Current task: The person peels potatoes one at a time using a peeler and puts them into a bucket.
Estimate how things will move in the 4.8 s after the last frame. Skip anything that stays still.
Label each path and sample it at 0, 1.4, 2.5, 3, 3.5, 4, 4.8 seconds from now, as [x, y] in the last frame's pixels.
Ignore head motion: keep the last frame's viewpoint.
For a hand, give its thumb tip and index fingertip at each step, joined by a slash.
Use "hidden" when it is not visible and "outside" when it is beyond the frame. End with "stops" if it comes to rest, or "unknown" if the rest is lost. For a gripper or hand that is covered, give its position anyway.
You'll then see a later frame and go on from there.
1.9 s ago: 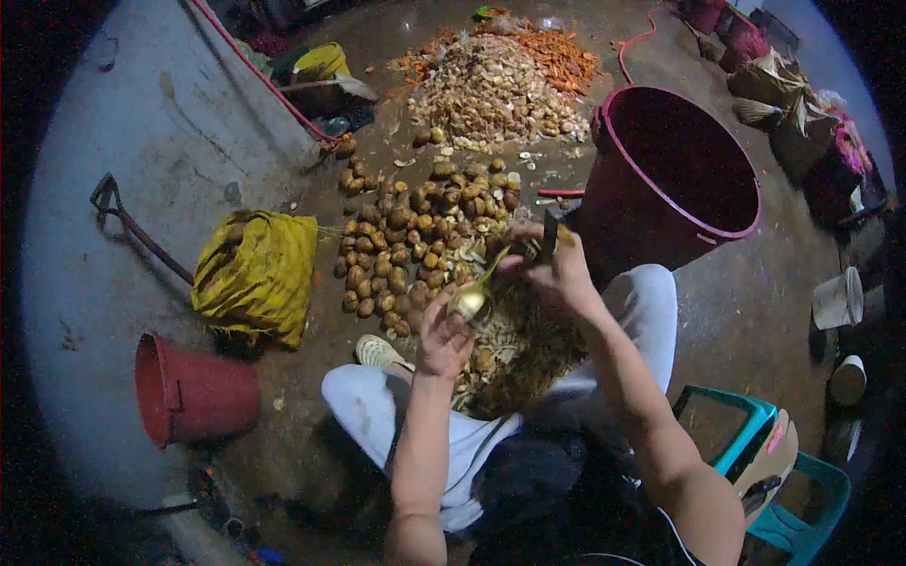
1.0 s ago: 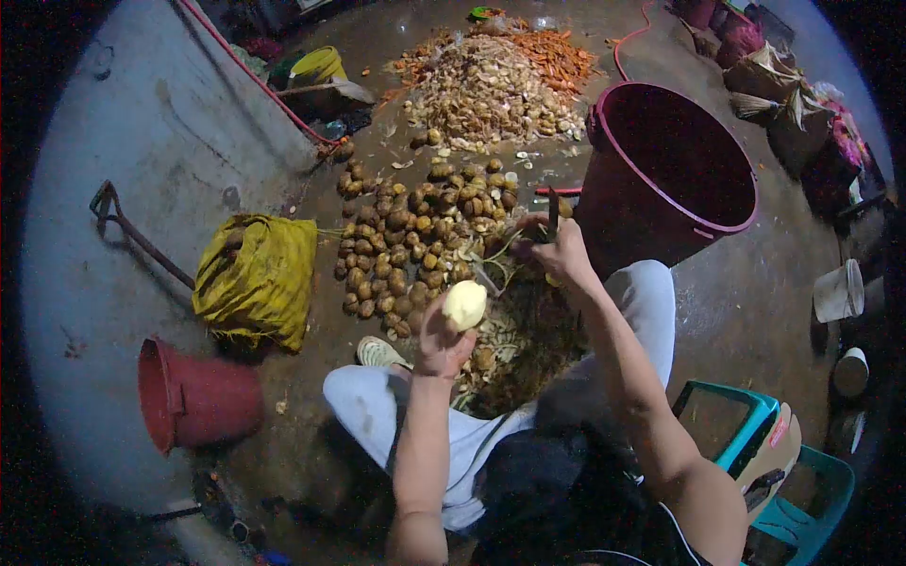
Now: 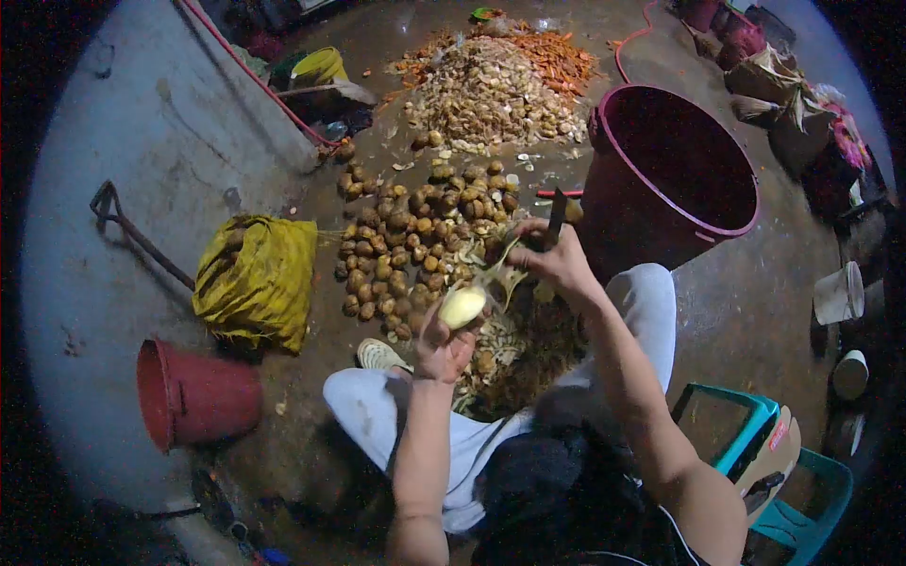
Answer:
small peeled potato: [462, 307] [471, 312] [463, 310] [460, 318] [463, 317] [443, 314] [507, 318]
yellow-green Y-shaped peeler: [503, 273] [500, 272] [500, 283] [488, 295] [488, 292] [502, 264] [554, 298]
small kitchen knife: [556, 216] [551, 224] [553, 228] [540, 240] [544, 244] [567, 231] hidden
left hand: [435, 327]/[463, 283] [477, 334]/[466, 295] [458, 319]/[457, 285] [469, 332]/[460, 302] [437, 326]/[455, 299] [402, 300]/[451, 304] [494, 309]/[503, 315]
right hand: [509, 256]/[515, 236] [519, 247]/[521, 238] [509, 257]/[515, 244] [503, 264]/[506, 251] [500, 268]/[505, 251] [516, 245]/[527, 233] [584, 232]/[569, 247]

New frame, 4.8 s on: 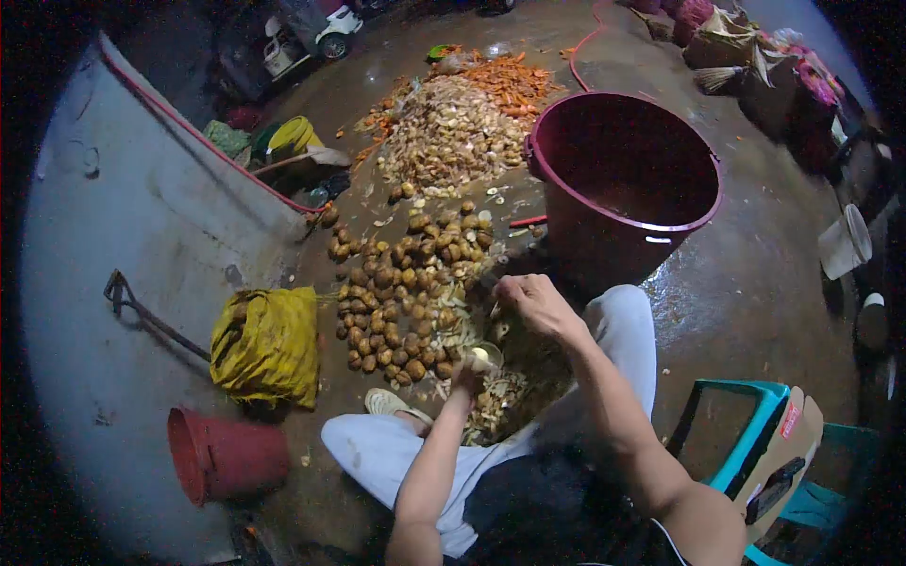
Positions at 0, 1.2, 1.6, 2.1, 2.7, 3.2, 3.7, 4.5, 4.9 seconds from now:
small peeled potato: [480, 357] [572, 201] hidden hidden hidden hidden hidden hidden hidden
large oval potato: hidden hidden hidden hidden hidden [421, 339] [390, 300] [400, 343] [395, 340]
yellow-green Y-shaped peeler: [491, 340] [565, 309] [513, 312] [455, 327] [448, 336] [442, 343] [457, 325] [464, 350] [450, 357]
small kitchen knife: hidden [576, 255] [532, 254] hidden hidden hidden [444, 309] [454, 315] [438, 327]
left hand: [465, 350]/[476, 353] [589, 213]/[586, 204] [463, 354]/[456, 344] [405, 365]/[397, 373] [371, 352]/[382, 353] [416, 336]/[419, 335] [403, 307]/[381, 292] [415, 347]/[387, 335] [406, 345]/[387, 329]
right hand: [504, 275]/[505, 287] [611, 237]/[545, 277] [545, 248]/[507, 290] [446, 304]/[460, 298] [442, 307]/[458, 303] [433, 312]/[451, 299] [457, 331]/[449, 308] [462, 318]/[462, 317] [444, 354]/[445, 327]

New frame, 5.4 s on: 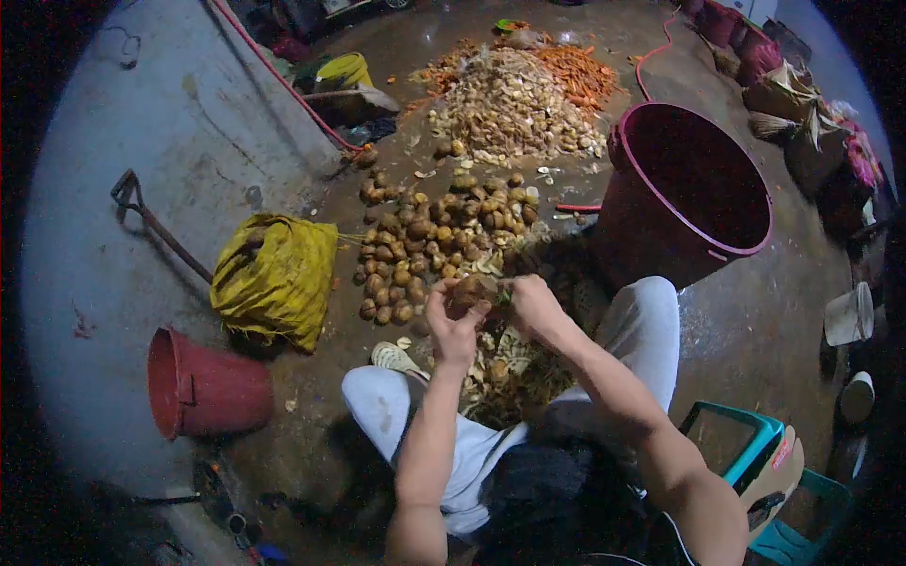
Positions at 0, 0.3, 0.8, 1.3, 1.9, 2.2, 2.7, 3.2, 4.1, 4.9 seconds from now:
large oval potato: [473, 294] [470, 288] [463, 294] [476, 302] [438, 284] [448, 289] [474, 290] [472, 295] [463, 292] [475, 292]
small kitchen knife: [500, 290] [503, 281] [495, 304] [508, 281] [512, 284] [503, 292] [492, 303] [500, 285] [484, 306] [493, 286]
left hand: [485, 303]/[459, 282] [458, 299]/[450, 268] [487, 311]/[463, 273] [492, 320]/[474, 286] [429, 294]/[433, 268] [429, 299]/[443, 275] [485, 310]/[464, 276] [478, 312]/[457, 276] [476, 307]/[447, 276] [481, 313]/[455, 277]

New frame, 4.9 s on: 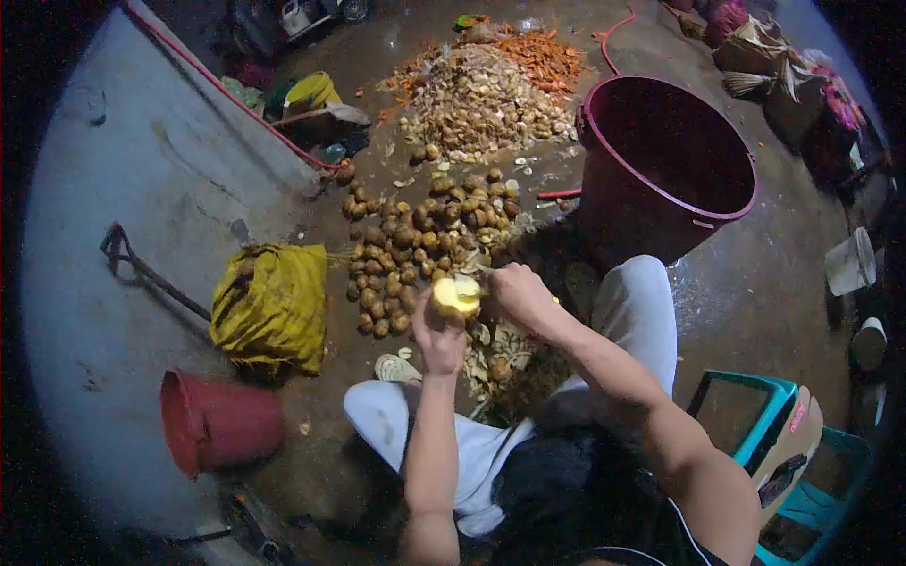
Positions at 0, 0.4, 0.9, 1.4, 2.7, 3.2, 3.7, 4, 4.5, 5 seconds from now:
large oval potato: [454, 297] [436, 304] [458, 316] [463, 314] [458, 309] [451, 313] [456, 312] [454, 316] [473, 323] [477, 328]
yellow-green Y-shaped peeler: hidden [506, 280] [477, 298] [483, 288] [480, 271] [489, 259] [477, 280] [491, 259] [491, 278] [510, 265]
small kitchen knife: [474, 289] [519, 249] [520, 242] [520, 228] [529, 224] [548, 212] [536, 228] [548, 214] [540, 221] [548, 207]
left hand: [463, 318]/[433, 285] [444, 318]/[420, 283] [469, 332]/[451, 295] [454, 327]/[454, 294] [452, 328]/[452, 299] [433, 334]/[445, 295] [437, 335]/[442, 296] [442, 337]/[446, 297] [476, 344]/[468, 301] [477, 352]/[472, 308]
right hand: [497, 290]/[497, 287] [502, 275]/[504, 248] [490, 272]/[491, 250] [490, 265]/[495, 242] [497, 247]/[504, 233] [510, 231]/[516, 225] [494, 250]/[499, 236] [508, 236]/[513, 222] [501, 255]/[502, 238] [522, 229]/[519, 224]

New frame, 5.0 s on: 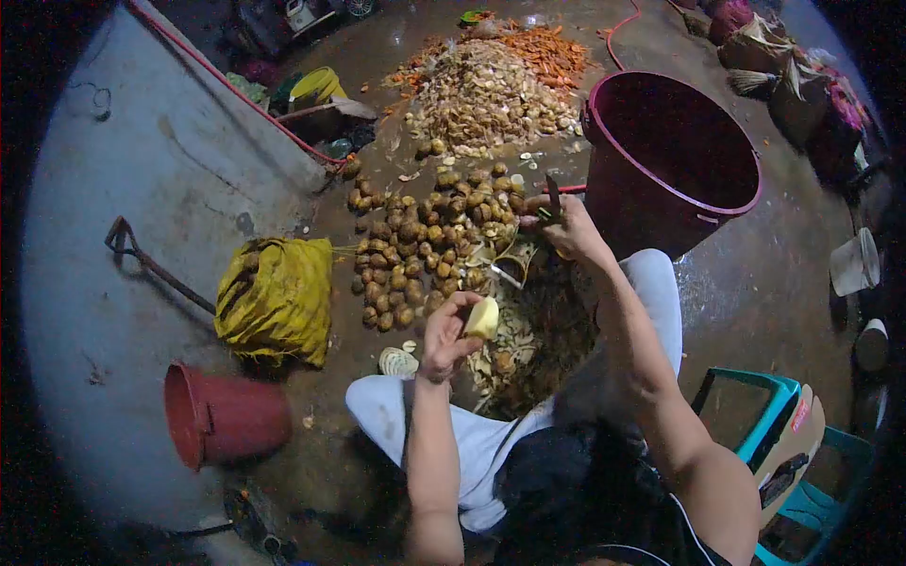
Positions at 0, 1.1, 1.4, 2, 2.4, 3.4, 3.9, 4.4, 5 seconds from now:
large oval potato: [481, 318] [467, 312] [459, 309] [458, 309] [458, 312] [458, 299] [460, 295] [449, 302] [459, 325]
yellow-green Y-shaped peeler: [515, 256] [493, 257] [496, 257] [494, 264] [485, 280] [482, 271] [485, 257] [481, 266] [466, 303]
small kitchen knife: [553, 200] [544, 210] [547, 208] [544, 211] [541, 216] [539, 221] [539, 224] [539, 220] [529, 245]
left hand: [482, 343]/[477, 299] [453, 333]/[459, 295] [446, 332]/[453, 291] [441, 325]/[447, 283] [444, 332]/[451, 292] [445, 328]/[447, 293] [438, 306]/[445, 288] [430, 296]/[453, 289] [440, 302]/[460, 299]
right hand: [527, 220]/[524, 215] [510, 230]/[509, 225] [506, 233]/[510, 226] [507, 233]/[509, 228] [502, 242]/[502, 236] [499, 241]/[503, 230] [501, 237]/[501, 225] [500, 233]/[503, 229] [500, 273]/[488, 256]

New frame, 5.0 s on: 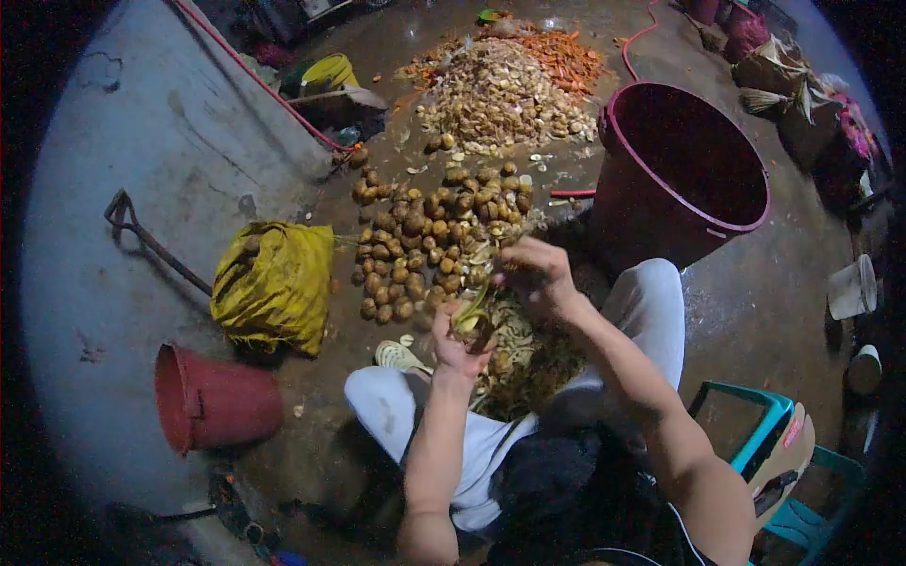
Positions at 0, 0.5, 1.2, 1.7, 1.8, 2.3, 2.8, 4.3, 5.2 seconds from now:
large oval potato: [469, 321] [468, 318] [438, 298] [456, 318] [456, 318] [470, 320] [451, 310] [489, 312] [668, 165]
yellow-green Y-shaped peeler: [478, 300] [483, 295] [507, 260] [489, 270] [490, 272] [492, 281] [505, 275] [545, 268] [676, 270]
small kitchen knife: [545, 245] [534, 267] [560, 229] [544, 240] [550, 245] [542, 245] [552, 229] [600, 211] hidden
left hand: [450, 297]/[471, 296] [455, 299]/[463, 297] [411, 286]/[441, 282] [434, 308]/[452, 311] [438, 297]/[460, 291] [450, 306]/[464, 301] [425, 290]/[441, 290] [479, 294]/[488, 303] [670, 159]/[665, 157]
right hand: [514, 272]/[504, 253] [506, 258]/[509, 244] [523, 239]/[528, 230] [510, 249]/[513, 232] [511, 250]/[514, 234] [518, 244]/[515, 243] [522, 246]/[526, 235] [557, 234]/[559, 220] [667, 242]/[652, 229]

